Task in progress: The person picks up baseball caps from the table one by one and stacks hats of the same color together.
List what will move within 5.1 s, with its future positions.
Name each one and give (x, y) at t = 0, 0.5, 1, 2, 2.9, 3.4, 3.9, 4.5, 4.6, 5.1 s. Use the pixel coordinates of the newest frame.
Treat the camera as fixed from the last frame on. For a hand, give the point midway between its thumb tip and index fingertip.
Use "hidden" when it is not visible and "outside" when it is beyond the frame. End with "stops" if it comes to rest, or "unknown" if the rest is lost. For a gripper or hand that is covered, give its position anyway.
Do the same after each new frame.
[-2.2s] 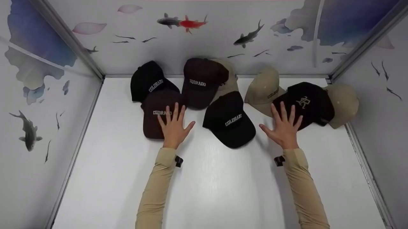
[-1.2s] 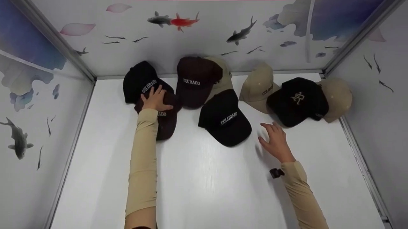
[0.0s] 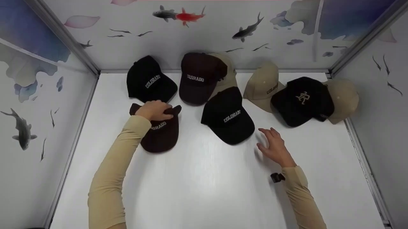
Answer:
maroon Colorado cap: (159, 127) (162, 141) (162, 139) stops
black Colorado cap: (228, 116) (228, 116) (228, 116) (228, 116) (230, 125) (214, 133) (210, 143) stops
left hand: (176, 114) (179, 128) (183, 124) (192, 160) (185, 162) (184, 161) (184, 161) (194, 164) (195, 164) (200, 164)
right hand: (261, 137) (257, 139) (256, 140) (238, 93) (234, 100) (231, 115) (224, 121) (230, 111) (238, 108) (286, 97)

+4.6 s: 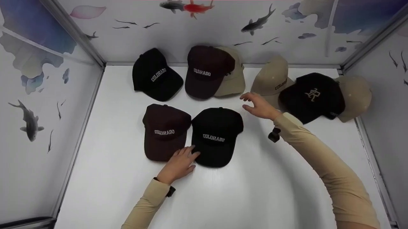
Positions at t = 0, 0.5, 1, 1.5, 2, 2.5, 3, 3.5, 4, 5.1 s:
black cap with gold R: (312, 97) (312, 97) (311, 97) (309, 99) (305, 101) (300, 100) (282, 125) (251, 154) (218, 149) (214, 142)
left hand: (201, 159) (205, 160) (201, 140) (190, 111) (180, 95) (181, 88) (194, 81) (208, 72) (212, 70) (213, 68)
right hand: (245, 103) (296, 94) (339, 98) (340, 101) (329, 96) (315, 93) (296, 120) (268, 148) (235, 144) (227, 117)

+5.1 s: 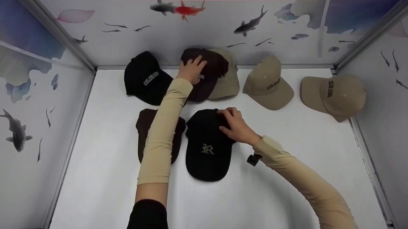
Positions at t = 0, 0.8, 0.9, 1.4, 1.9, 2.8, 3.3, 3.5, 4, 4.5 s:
maroon Colorado cap: (202, 73) (197, 83) (197, 84) (194, 91) (191, 91) (176, 79) (169, 110) (164, 127) (158, 144) (159, 145)
left hand: (206, 71) (206, 78) (207, 78) (204, 81) (198, 78) (174, 69) (163, 99) (161, 117) (164, 127) (177, 122)
right hand: (222, 120) (245, 133) (246, 133) (248, 136) (263, 140) (297, 145) (303, 148) (301, 149) (300, 153) (297, 157)

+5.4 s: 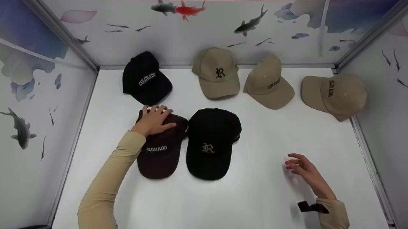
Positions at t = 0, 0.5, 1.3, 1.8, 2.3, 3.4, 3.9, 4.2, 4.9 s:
beige Colorado cap: (335, 96) (335, 96) (335, 96) (335, 96) (335, 94) (330, 105) (307, 106) (292, 126) (263, 130)
left hand: (180, 118) (222, 140) (221, 140) (225, 166) (220, 170) (222, 167) (222, 165) stops
right hand: (291, 159) (287, 159) (287, 155) (341, 118) (361, 105) (347, 88) (327, 99) (308, 113) (274, 111)

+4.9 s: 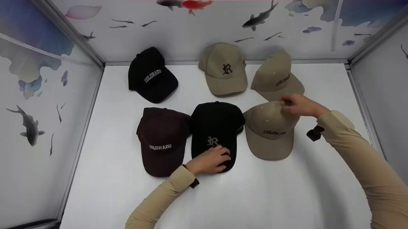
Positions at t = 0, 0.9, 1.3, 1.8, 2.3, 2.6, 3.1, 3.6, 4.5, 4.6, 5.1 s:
beige Colorado cap: (277, 77) (277, 77) (277, 77) (271, 76) (276, 82) (285, 82) (296, 75) (309, 65) (294, 119) (292, 124) (277, 138)
left hand: (231, 163) (258, 157) (263, 156) (263, 156) (264, 158) (264, 158) (262, 160) (263, 158) (262, 159) (262, 158) (258, 159)
right hand: (283, 109) (286, 95) (288, 80) (274, 71) (278, 74) (293, 72) (303, 64) (317, 49) (304, 104) (300, 110) (281, 126)

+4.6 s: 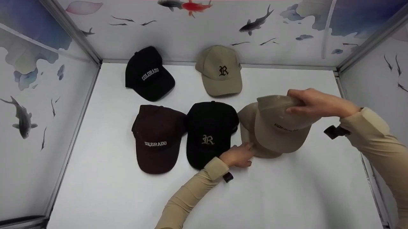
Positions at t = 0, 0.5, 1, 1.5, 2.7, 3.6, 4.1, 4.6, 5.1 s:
beige Colorado cap: (284, 123) (269, 136) (265, 132) stops
beige cap with black R: (220, 71) (220, 71) (220, 71) (220, 71) (220, 71) (220, 70) (217, 74) (207, 78) (208, 77)
left hand: (255, 157) (251, 158) (254, 156) (255, 156) (253, 117) (225, 93) (218, 94) (204, 92) (209, 74)
right hand: (292, 110) (274, 125) (263, 116) (265, 107) (292, 134) (281, 153) (277, 154) stops

